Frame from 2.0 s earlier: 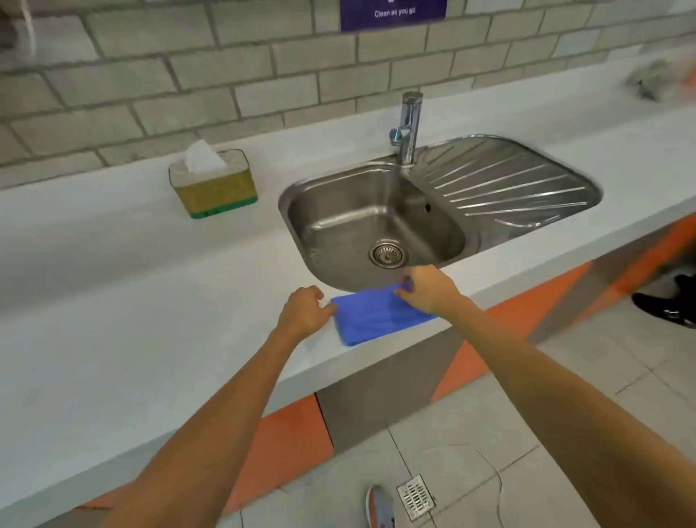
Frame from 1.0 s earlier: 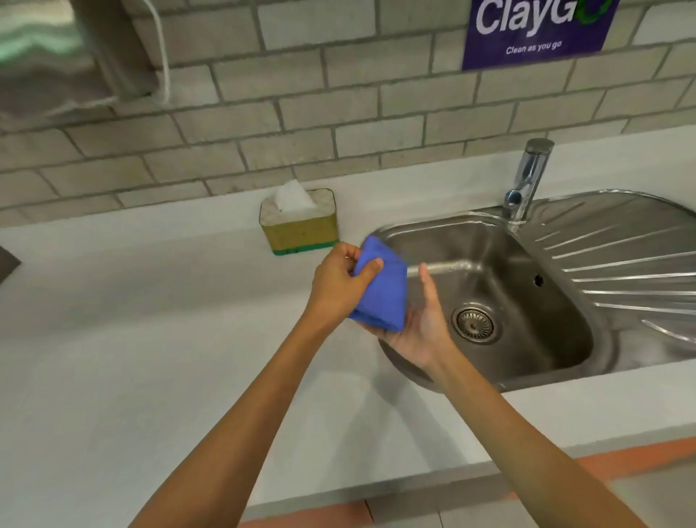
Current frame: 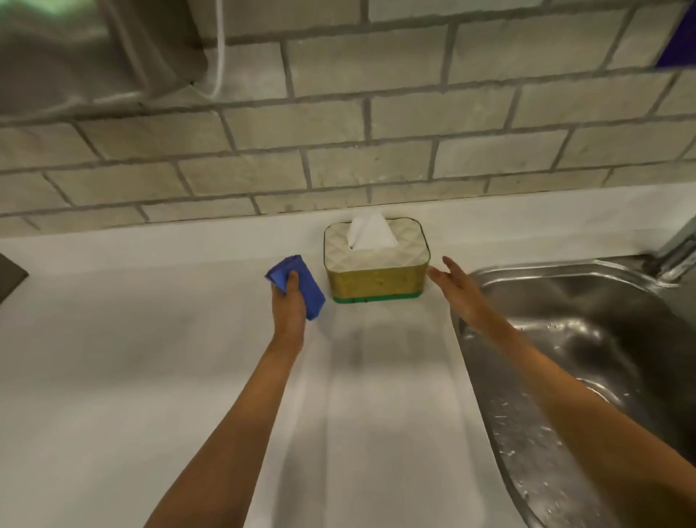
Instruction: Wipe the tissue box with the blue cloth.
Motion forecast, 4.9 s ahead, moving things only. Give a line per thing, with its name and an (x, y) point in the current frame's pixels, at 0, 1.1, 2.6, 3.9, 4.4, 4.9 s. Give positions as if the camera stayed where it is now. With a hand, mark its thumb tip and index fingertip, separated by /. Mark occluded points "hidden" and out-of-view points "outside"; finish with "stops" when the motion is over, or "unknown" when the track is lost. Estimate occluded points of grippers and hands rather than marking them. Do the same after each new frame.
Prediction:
blue cloth: (297, 285) (306, 326) (346, 319) (354, 309) (366, 324) (385, 333)
yellow-green tissue box: (376, 261) (388, 335) (391, 317) (392, 319) (385, 320) (380, 318)
left hand: (295, 273)/(291, 268) (309, 300)/(312, 317) (353, 315)/(319, 286) (370, 309)/(354, 278) (394, 332)/(378, 294) (416, 346)/(400, 304)
right hand: (424, 266)/(440, 258) (438, 316)/(451, 298) (425, 295)/(417, 294) (426, 303)/(418, 298) (432, 290)/(415, 297) (425, 288)/(415, 297)

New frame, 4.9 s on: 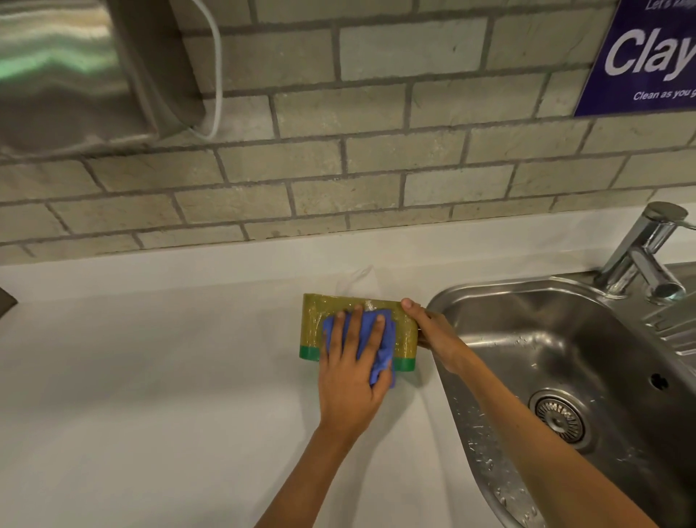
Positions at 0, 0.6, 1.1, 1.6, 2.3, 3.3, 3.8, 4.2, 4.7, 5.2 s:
blue cloth: (362, 341) (330, 325) (306, 309) (329, 338) (276, 358) (282, 346) (301, 359) (288, 349) (296, 339) (319, 326)
yellow-green tissue box: (359, 331) (354, 324) (350, 323) (348, 319) (327, 332) (346, 331) (349, 330) (355, 345) (358, 336) (358, 331)
left hand: (390, 352)/(375, 314) (352, 330)/(329, 303) (310, 308)/(281, 293) (332, 327)/(313, 321) (283, 348)/(281, 351) (302, 335)/(283, 330) (290, 337)/(290, 333) (280, 310)/(286, 325) (284, 307)/(291, 315) (339, 339)/(319, 300)
right hand: (398, 301)/(390, 311) (386, 293)/(385, 303) (372, 294)/(383, 303) (339, 316)/(387, 298) (313, 386)/(356, 346) (408, 334)/(419, 314) (393, 319)/(390, 318) (392, 313)/(405, 322) (395, 301)/(384, 326) (391, 306)/(375, 316)

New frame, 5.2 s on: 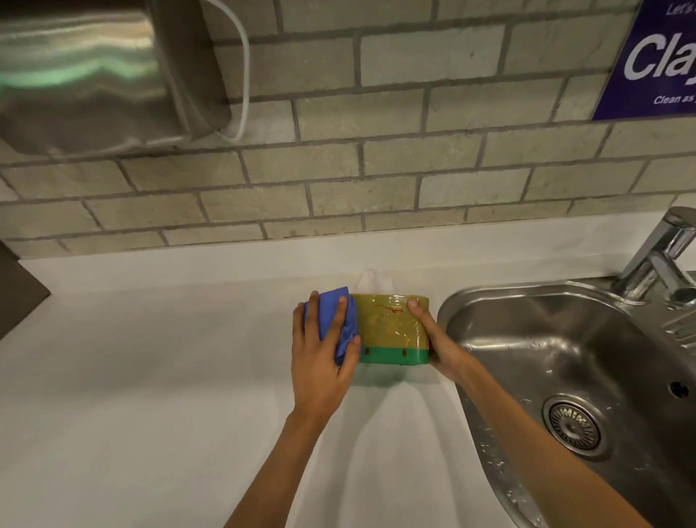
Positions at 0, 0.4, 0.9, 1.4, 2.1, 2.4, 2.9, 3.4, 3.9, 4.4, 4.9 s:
blue cloth: (335, 321) (344, 316) (357, 329) (351, 307) (356, 313) (358, 328) (354, 327) (327, 317) (360, 335) (337, 343) (329, 352)
left hand: (354, 334)/(336, 296) (364, 332)/(356, 298) (377, 349)/(370, 308) (384, 319)/(363, 281) (382, 312)/(364, 285) (375, 338)/(364, 307) (372, 332)/(353, 302) (340, 313)/(316, 295) (369, 333)/(347, 307) (347, 323)/(327, 323) (338, 337)/(316, 338)
right hand: (405, 304)/(389, 315) (403, 303)/(389, 316) (407, 306)/(392, 322) (419, 302)/(396, 323) (416, 305)/(401, 327) (414, 304)/(399, 323) (397, 295)/(401, 317) (392, 296)/(406, 317) (385, 304)/(401, 313) (382, 328)/(419, 319) (366, 346)/(403, 335)

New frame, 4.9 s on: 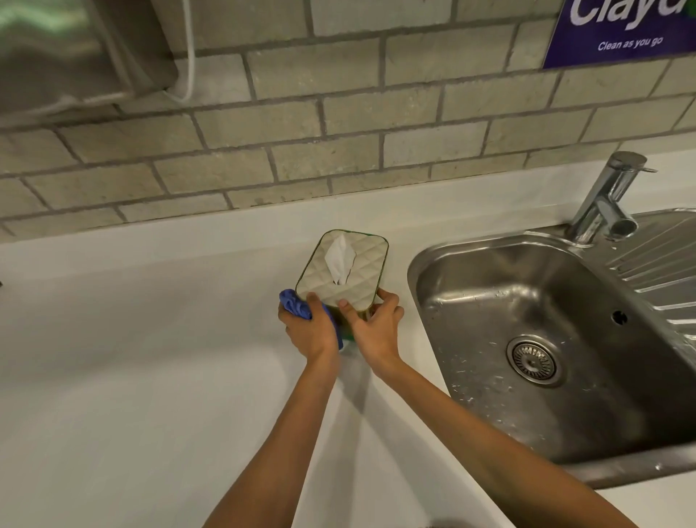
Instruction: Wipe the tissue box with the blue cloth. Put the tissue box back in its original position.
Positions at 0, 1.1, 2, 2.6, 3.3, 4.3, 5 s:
blue cloth: (304, 311) (416, 372) (558, 490) (556, 501) (556, 501) (556, 501) hidden
yellow-green tissue box: (343, 281) (345, 285) (345, 285) (345, 285) (345, 285) (344, 265) (339, 236)
left hand: (311, 296)/(290, 300) (399, 344)/(438, 361) (546, 488)/(530, 492) (544, 451)/(504, 426) (381, 317)/(373, 322) (291, 249)/(304, 261) (287, 208)/(290, 220)
right hand: (339, 301)/(374, 289) (445, 349)/(437, 348) (689, 508)/outside (671, 462)/(668, 449) (473, 289)/(466, 292) (384, 237)/(389, 240) (374, 230)/(380, 228)

